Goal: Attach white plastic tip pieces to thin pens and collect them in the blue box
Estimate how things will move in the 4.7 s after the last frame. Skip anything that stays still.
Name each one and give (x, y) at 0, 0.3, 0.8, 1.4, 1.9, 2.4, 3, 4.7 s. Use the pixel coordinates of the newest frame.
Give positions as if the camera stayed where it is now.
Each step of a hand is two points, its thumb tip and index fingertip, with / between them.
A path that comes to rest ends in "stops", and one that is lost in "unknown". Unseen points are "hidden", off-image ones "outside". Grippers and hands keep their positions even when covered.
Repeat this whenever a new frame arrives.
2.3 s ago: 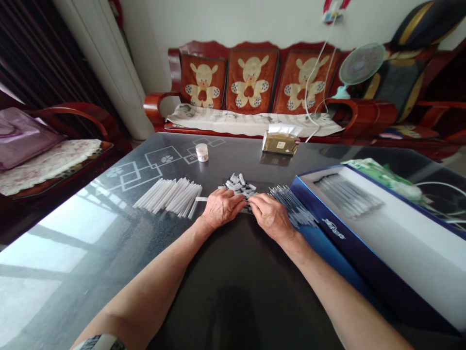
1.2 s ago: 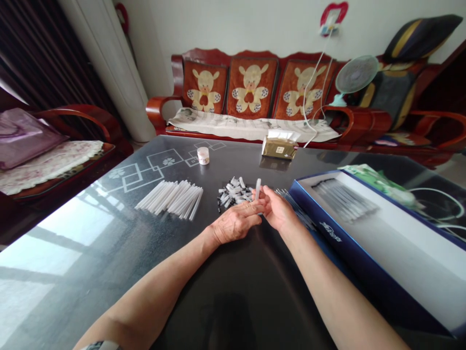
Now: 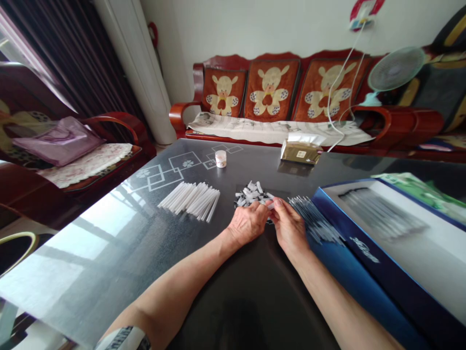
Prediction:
translucent white pen: (262, 205) (263, 206) (253, 208) (193, 191) hidden hidden hidden hidden
left hand: (269, 211)/(265, 213) (276, 209)/(269, 221) (267, 198)/(267, 208) (203, 189)/(200, 193) (235, 195)/(235, 197) stops
right hand: (275, 200)/(274, 199) (278, 200)/(276, 200) (288, 204)/(283, 201) (258, 221)/(252, 215) (257, 219)/(251, 214) (254, 224)/(252, 218) (253, 214)/(251, 215) (344, 213)/(347, 215)

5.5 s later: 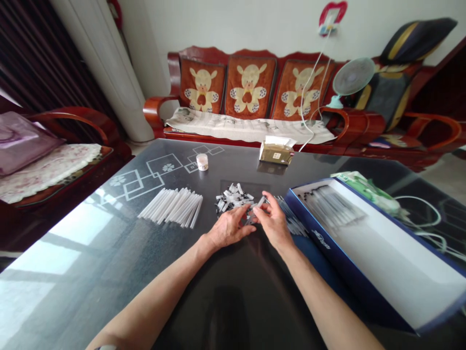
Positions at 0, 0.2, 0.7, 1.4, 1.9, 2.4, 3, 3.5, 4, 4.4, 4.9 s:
translucent white pen: (256, 209) (245, 213) (229, 218) (228, 221) (227, 220) (228, 220) (228, 221) (227, 219) (227, 219) (226, 215) (218, 209)
left hand: (251, 225)/(252, 205) (240, 221)/(248, 210) (247, 220)/(246, 215) (245, 219)/(242, 218) (245, 219)/(242, 218) (245, 219)/(242, 218) (244, 219)/(242, 217) (244, 219)/(241, 217) (243, 216)/(239, 219) (243, 214)/(243, 211) (242, 209)/(239, 208)
right hand: (254, 207)/(262, 192) (255, 210)/(254, 203) (252, 219)/(249, 218) (252, 218)/(249, 218) (252, 218)/(249, 216) (252, 216)/(249, 216) (251, 217)/(250, 211) (251, 216)/(250, 208) (253, 214)/(251, 213) (253, 213)/(250, 208) (268, 204)/(267, 205)

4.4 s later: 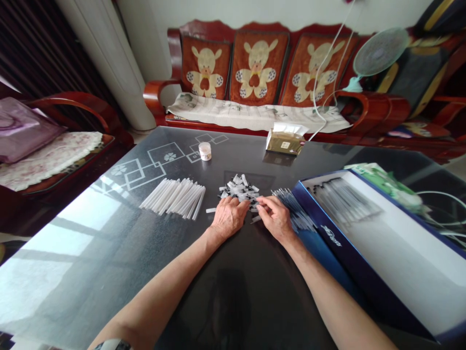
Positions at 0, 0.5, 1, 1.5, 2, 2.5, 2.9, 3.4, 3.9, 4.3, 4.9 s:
translucent white pen: (229, 208) (222, 202) (222, 200) (221, 200) (259, 197) (238, 192) (251, 194) (247, 199) stops
thin pen refill: hidden (259, 198) (255, 200) (286, 209) hidden hidden hidden hidden hidden hidden hidden
left hand: (248, 207)/(248, 203) (247, 202)/(244, 201) (247, 204)/(244, 202) (239, 200)/(245, 191) (256, 217)/(263, 222) (241, 195)/(243, 189) (244, 196)/(245, 194) (249, 202)/(250, 197) (252, 202)/(248, 202) (252, 203)/(249, 208) (254, 203)/(251, 205)
right hand: (259, 206)/(255, 201) (275, 198)/(273, 198) (259, 204)/(261, 189) (282, 198)/(277, 194) (271, 193)/(265, 190) (278, 196)/(273, 193) (271, 192)/(271, 192) (262, 198)/(265, 196) (260, 196)/(259, 198) stops

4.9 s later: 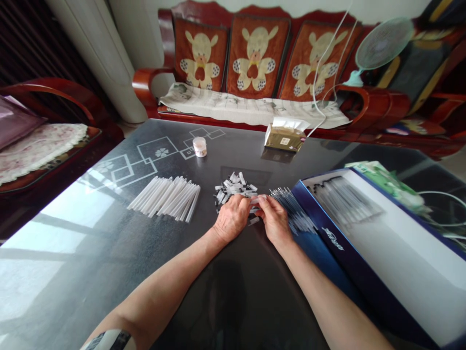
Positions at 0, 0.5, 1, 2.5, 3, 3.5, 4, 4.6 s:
translucent white pen: (244, 201) (245, 207) (195, 186) hidden hidden hidden hidden hidden
pile of thin pen refills: (293, 210) (293, 210) (293, 210) (293, 210) (293, 210) (291, 205) (287, 200) (292, 199)
left hand: (252, 204)/(249, 206) (253, 204)/(253, 214) (205, 181)/(203, 183) (243, 189)/(235, 174) (236, 184)/(231, 174) (234, 182)/(231, 175) stops
right hand: (260, 198)/(258, 197) (276, 193)/(272, 194) (261, 198)/(258, 195) (232, 216)/(244, 187) (237, 206)/(247, 181) (273, 202)/(269, 193) (269, 194)/(268, 185) (284, 182)/(281, 174)

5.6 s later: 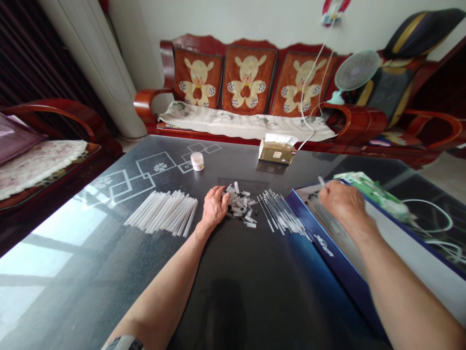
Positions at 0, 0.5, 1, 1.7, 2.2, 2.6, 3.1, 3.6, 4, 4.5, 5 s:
translucent white pen: (327, 189) (253, 195) (228, 205) (225, 205) (225, 204) (224, 205) (224, 205) (224, 204) (224, 205) (223, 205) (216, 205)
left hand: (227, 194)/(225, 188) (250, 209)/(251, 192) (243, 207)/(244, 201) (243, 206)/(240, 203) (242, 207)/(240, 204) stops
right hand: (321, 191)/(323, 192) (252, 194)/(261, 180) (251, 204)/(249, 203) (247, 206)/(246, 202) (248, 206)/(247, 202) (248, 206)/(246, 205) (247, 206)/(245, 204) (247, 207)/(245, 203) (250, 205)/(247, 203) (246, 206)/(243, 204) (257, 203)/(258, 191)

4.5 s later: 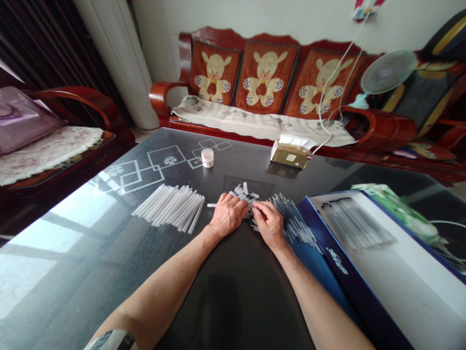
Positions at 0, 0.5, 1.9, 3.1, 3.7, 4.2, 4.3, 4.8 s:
translucent white pen: (231, 205) (224, 205) (258, 204) (240, 207) (226, 197) (223, 195) (211, 191) (147, 198)
left hand: (250, 207)/(246, 206) (249, 206)/(246, 205) (254, 215)/(262, 206) (250, 200)/(253, 210) (233, 193)/(233, 191) (230, 188)/(229, 188) (216, 183)/(216, 184) (162, 189)/(158, 190)
right hand: (256, 209)/(252, 206) (267, 207)/(270, 195) (275, 187)/(276, 188) (278, 181)/(275, 183) (255, 196)/(252, 192) (263, 203)/(258, 200) stops

